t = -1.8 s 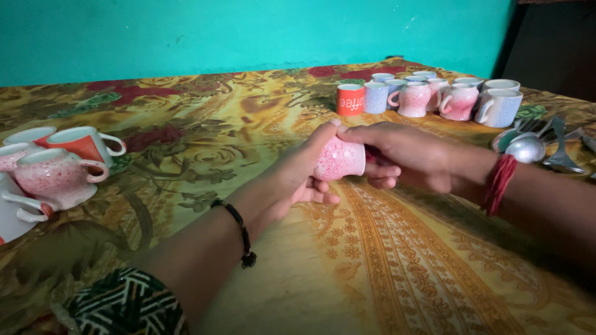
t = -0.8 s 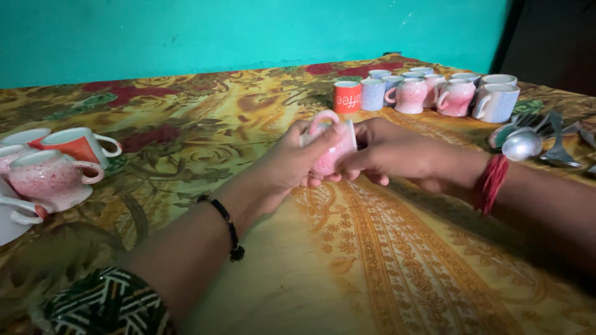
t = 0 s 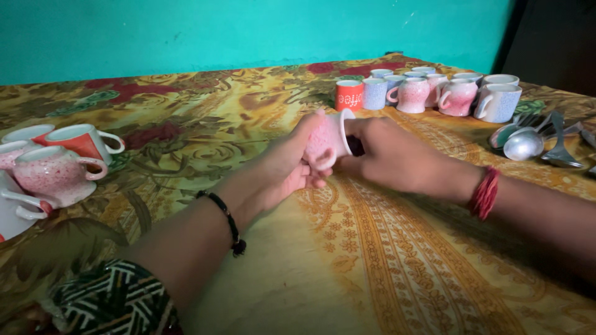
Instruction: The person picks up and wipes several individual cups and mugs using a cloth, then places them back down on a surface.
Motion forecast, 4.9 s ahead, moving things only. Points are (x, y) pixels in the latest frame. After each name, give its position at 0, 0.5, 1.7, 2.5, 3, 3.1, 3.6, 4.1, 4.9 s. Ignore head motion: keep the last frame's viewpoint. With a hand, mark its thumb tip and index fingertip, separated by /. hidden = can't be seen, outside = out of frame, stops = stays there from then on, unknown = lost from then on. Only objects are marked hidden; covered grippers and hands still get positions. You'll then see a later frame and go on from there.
pink speckled cup: (328, 138) (327, 146) (324, 129) (332, 130) (320, 134) (321, 135) (328, 137) (324, 125) (322, 128)
left hand: (318, 115)/(332, 142) (330, 138)/(328, 127) (313, 102)/(334, 117) (320, 108)/(329, 126) (303, 96)/(330, 144) (311, 99)/(329, 141) (335, 141)/(331, 116) (304, 94)/(334, 141) (307, 96)/(333, 118)
right hand: (339, 165)/(338, 148) (337, 146)/(345, 155) (333, 150)/(332, 144) (346, 143)/(352, 145) (329, 160)/(334, 139) (331, 164)/(330, 144) (342, 149)/(349, 157) (335, 149)/(333, 130) (336, 142)/(332, 139)

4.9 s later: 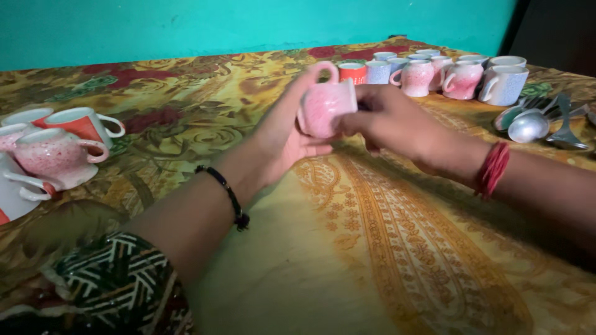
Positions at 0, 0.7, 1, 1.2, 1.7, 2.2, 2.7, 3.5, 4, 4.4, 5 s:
pink speckled cup: (327, 109) (326, 111) (328, 106) (322, 100) (331, 112) (326, 113) (323, 114) (336, 138) (342, 141) stops
red and white frayed cloth: hidden hidden hidden (353, 112) (355, 117) (357, 121) (352, 107) (344, 83) (333, 93) (336, 100) (336, 98)
left hand: (312, 75)/(337, 99) (322, 86)/(333, 104) (328, 80)/(337, 102) (303, 63)/(336, 115) (328, 104)/(327, 94) (311, 77)/(335, 121) (325, 92)/(328, 105) (355, 149)/(331, 124) (362, 148)/(332, 120) (366, 150)/(329, 125) (373, 147)/(330, 125)
right hand: (340, 124)/(336, 120) (340, 123)/(339, 129) (339, 128)/(335, 121) (340, 133)/(336, 103) (342, 117)/(345, 128) (343, 138)/(344, 119) (340, 129)/(343, 141) (337, 109)/(344, 74) (337, 114)/(358, 96) (342, 121)/(354, 99) (347, 116)/(347, 89)

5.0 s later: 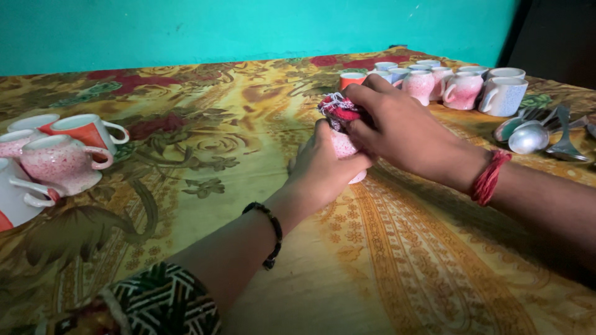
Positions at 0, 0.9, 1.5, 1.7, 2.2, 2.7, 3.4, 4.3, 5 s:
left hand: (375, 159)/(333, 135) (368, 158)/(337, 124) (372, 159)/(341, 142) (373, 155)/(332, 128) (371, 158)/(333, 136) (373, 157)/(338, 132) (375, 156)/(333, 133) (376, 159)/(345, 146) (374, 157)/(335, 133)
right hand: (351, 128)/(351, 102) (341, 118)/(340, 107) (341, 123)/(334, 103) (348, 115)/(342, 98) (348, 119)/(340, 100) (344, 118)/(336, 100) (353, 122)/(346, 102) (344, 122)/(333, 102) (346, 117)/(350, 110)

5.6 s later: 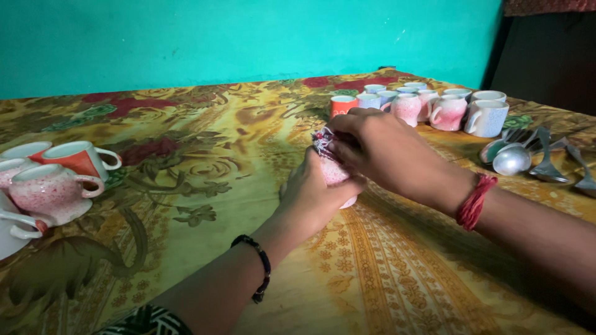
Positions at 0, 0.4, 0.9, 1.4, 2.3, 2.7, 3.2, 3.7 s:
left hand: (364, 184)/(326, 160) (366, 184)/(334, 164) (367, 186)/(334, 163) (365, 186)/(329, 162) (364, 185)/(325, 160) (366, 184)/(340, 170) (366, 186)/(335, 164) (366, 186)/(324, 158)
right hand: (335, 147)/(339, 137) (332, 149)/(329, 132) (340, 153)/(339, 142) (334, 154)/(332, 139) (337, 146)/(334, 131) (331, 151)/(325, 132) (335, 153)/(338, 141) (338, 155)/(341, 144)

